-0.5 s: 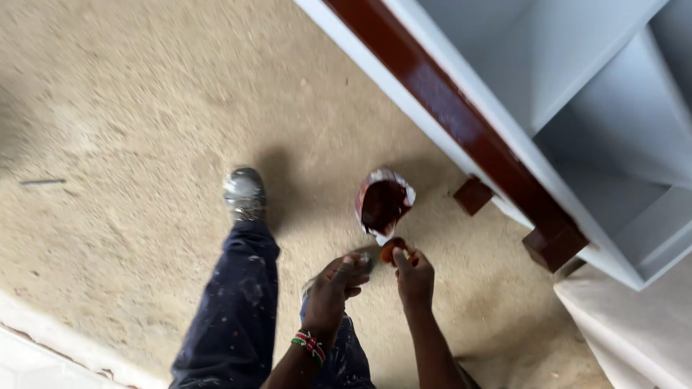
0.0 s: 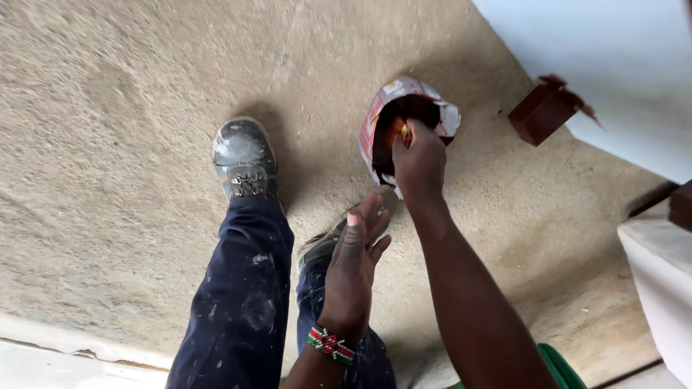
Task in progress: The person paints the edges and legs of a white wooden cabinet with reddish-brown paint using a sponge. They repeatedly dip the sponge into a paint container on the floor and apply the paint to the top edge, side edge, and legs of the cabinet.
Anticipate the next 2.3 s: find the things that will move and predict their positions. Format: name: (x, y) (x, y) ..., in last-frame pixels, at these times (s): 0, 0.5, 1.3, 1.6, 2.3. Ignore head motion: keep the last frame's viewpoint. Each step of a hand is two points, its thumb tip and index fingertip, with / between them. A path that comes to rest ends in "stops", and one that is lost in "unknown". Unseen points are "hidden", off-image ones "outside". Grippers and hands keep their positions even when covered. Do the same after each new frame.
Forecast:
paint-soaked sponge: (400, 130) (400, 122) (384, 151) (396, 153) (398, 154)
left hand: (349, 219)/(375, 196) (338, 215)/(377, 199) (324, 209)/(368, 197) (321, 208)/(366, 198) (308, 206)/(357, 199)
right hand: (401, 137)/(403, 135) (399, 128)/(400, 118) (395, 141)/(397, 143) (410, 143)/(404, 146) (416, 149)/(409, 144)

